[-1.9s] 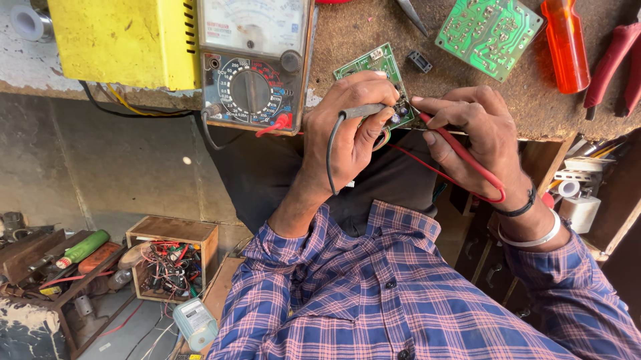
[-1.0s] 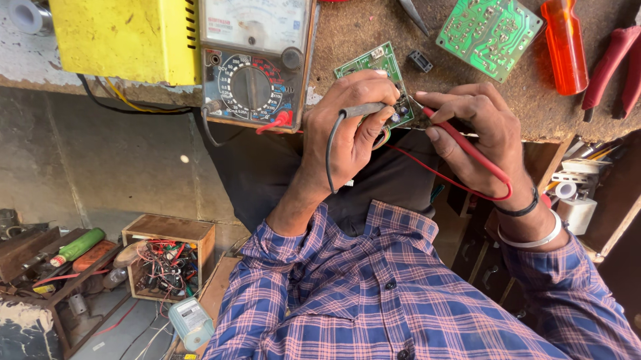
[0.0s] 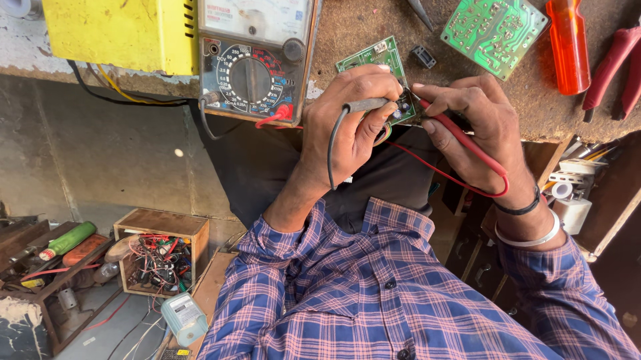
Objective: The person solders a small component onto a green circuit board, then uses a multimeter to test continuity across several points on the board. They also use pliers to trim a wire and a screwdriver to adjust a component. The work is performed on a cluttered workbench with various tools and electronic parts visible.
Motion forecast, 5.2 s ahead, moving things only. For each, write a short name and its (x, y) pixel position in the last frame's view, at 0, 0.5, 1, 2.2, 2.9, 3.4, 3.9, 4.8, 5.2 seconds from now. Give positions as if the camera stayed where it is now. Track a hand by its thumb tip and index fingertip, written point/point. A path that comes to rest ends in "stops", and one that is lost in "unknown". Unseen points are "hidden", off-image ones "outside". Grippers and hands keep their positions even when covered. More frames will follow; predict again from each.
green circuit board with ribbon cable: (381, 80) (382, 78) (380, 78) (379, 79) (381, 79) (383, 75) (385, 76) (386, 111) (377, 113)
red multimeter probe: (458, 133) (469, 139) (467, 139) (466, 142) (463, 143) (472, 151) (473, 151) (476, 172) (474, 168)
left hand: (400, 106)/(393, 91) (399, 106)/(392, 91) (398, 106)/(392, 94) (400, 105)/(394, 93) (400, 106)/(394, 92) (398, 102)/(393, 90) (401, 100)/(397, 88) (398, 113)/(393, 101) (390, 121)/(384, 109)
right hand: (423, 124)/(434, 111) (433, 124)/(442, 120) (430, 125)/(440, 119) (429, 127)/(439, 122) (427, 129)/(437, 123) (439, 138)/(444, 133) (439, 138)/(442, 135) (435, 153)/(436, 143) (436, 157)/(434, 149)

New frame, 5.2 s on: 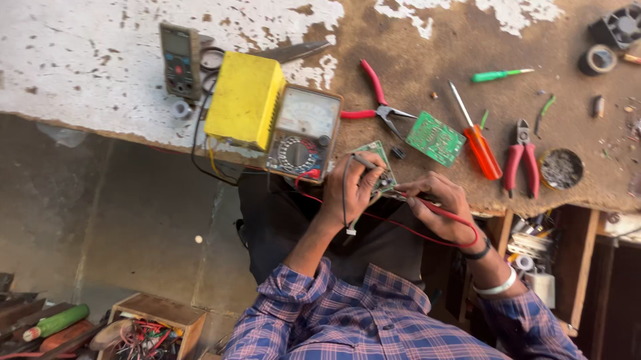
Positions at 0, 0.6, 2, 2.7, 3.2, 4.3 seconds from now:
green circuit board with ribbon cable: (374, 168) (373, 172) (377, 166) (376, 167) (380, 169) (390, 166)
black multimeter probe: (366, 162) (371, 166) (386, 150) (390, 152) (396, 153) (380, 116)
red multimeter probe: (436, 209) (436, 214) (431, 205) (435, 201) (442, 188) (527, 140)
left hand: (381, 171)/(378, 166) (381, 171)/(378, 168) (385, 168)/(381, 165) (382, 174)/(380, 170) (394, 177)/(389, 172) (365, 148)/(368, 123)
right hand: (412, 203)/(409, 197) (409, 203)/(407, 195) (411, 201)/(410, 196) (405, 201)/(410, 192) (431, 191)/(418, 179) (532, 167)/(533, 134)

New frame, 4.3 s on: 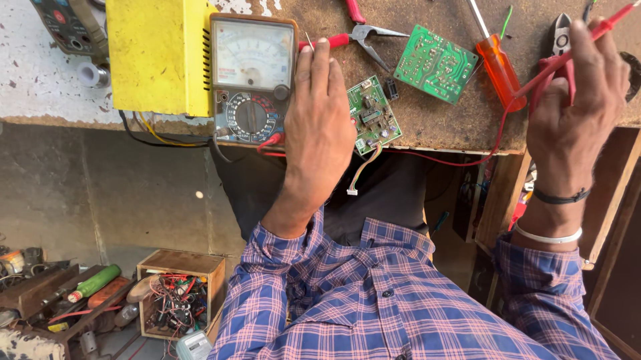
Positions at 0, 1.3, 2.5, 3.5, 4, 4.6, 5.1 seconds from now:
green circuit board with ribbon cable: (370, 115) (377, 129) (394, 105) (399, 103) stops
black multimeter probe: (319, 72) (325, 99) stops
red multimeter probe: (571, 53) (537, 61) stops
left hand: (334, 94)/(331, 56) (361, 79)/(362, 75) (359, 134)/(346, 112) (385, 159)/(387, 153) (399, 155)/(393, 149) (393, 155)/(389, 146) (402, 159)/(392, 156)
right hand: (571, 86)/(581, 36) (408, 157)/(393, 141) (432, 123)/(445, 97) (392, 155)/(405, 148) (404, 153)/(409, 148) (399, 158)/(406, 148) (401, 155)/(413, 147)

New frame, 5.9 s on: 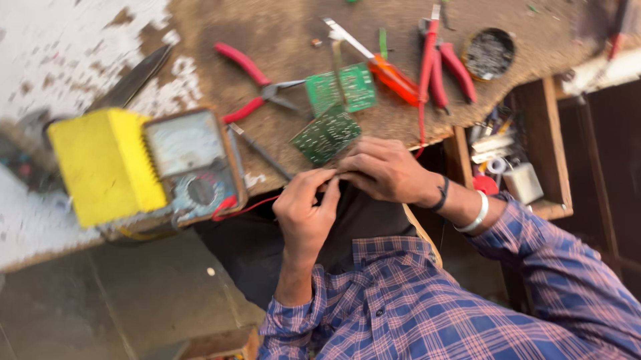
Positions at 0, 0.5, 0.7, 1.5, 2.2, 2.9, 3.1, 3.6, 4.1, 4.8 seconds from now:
round yellow flux tin: (490, 54) (490, 54) (492, 52) (384, 137) (348, 174) (355, 175) (353, 178) (355, 174) (349, 178) (338, 185)
small piece of solder wire: (337, 174) (322, 178) (321, 178) (320, 177) (324, 177) (332, 182) (329, 182) (320, 183) (324, 184) (324, 180)
left hand: (335, 178)/(330, 172) (321, 180)/(316, 178) (320, 182)/(315, 180) (319, 184)/(313, 180) (326, 180)/(318, 179) (333, 188)/(324, 189) (331, 187)/(324, 189) (321, 188)/(316, 189) (322, 191)/(323, 189) (324, 186)/(319, 180)
right hand: (343, 179)/(343, 168) (494, 74)/(535, 18) (497, 86)/(529, 20) (384, 171)/(386, 106) (349, 197)/(357, 152) (351, 189)/(372, 167) (350, 191)/(369, 171) (353, 189)/(373, 168) (354, 191)/(366, 174) (349, 192)/(353, 193)

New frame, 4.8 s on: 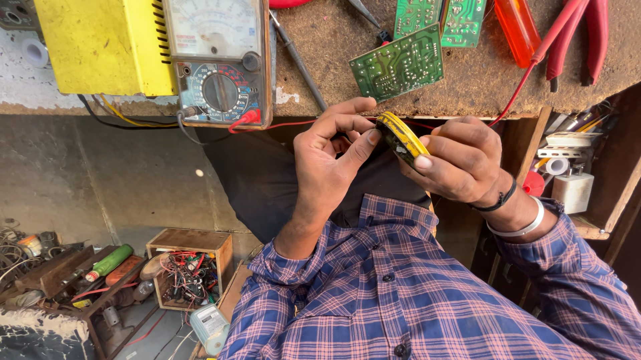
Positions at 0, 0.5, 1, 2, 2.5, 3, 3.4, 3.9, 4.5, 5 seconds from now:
round yellow flux tin: (403, 140) (593, 42) outside outside outside outside hidden hidden hidden hidden
red and black soldering iron: hidden hidden hidden hidden outside (577, 204) (461, 155) (440, 150) (433, 142) (432, 139)
small piece of solder wire: (378, 127) (362, 128) (357, 82) hidden hidden hidden (362, 65) (378, 72) stops
left hand: (375, 135)/(371, 125) (359, 130)/(355, 124) (354, 88)/(348, 78) (336, 79)/(332, 68) (342, 74)/(339, 65) (358, 72)/(354, 63) (357, 71)/(354, 63) (372, 76)/(369, 64) stops
right hand: (402, 151)/(419, 156) (525, 80)/(589, 59) outside/(636, 11) outside outside (601, 246)/(598, 231) (462, 179)/(481, 160) (440, 179)/(453, 159) (429, 169)/(441, 154) (431, 166)/(443, 148)

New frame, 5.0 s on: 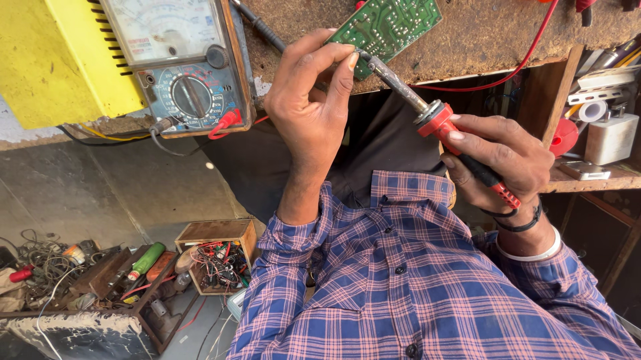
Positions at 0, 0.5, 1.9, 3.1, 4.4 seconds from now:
red and black soldering iron: (437, 121) (436, 121) (436, 117) (438, 113) (464, 101)
right hand: (439, 152)/(450, 131) (442, 154)/(451, 136) (440, 149)/(452, 127) (444, 147)/(456, 124) (468, 137)/(484, 113)

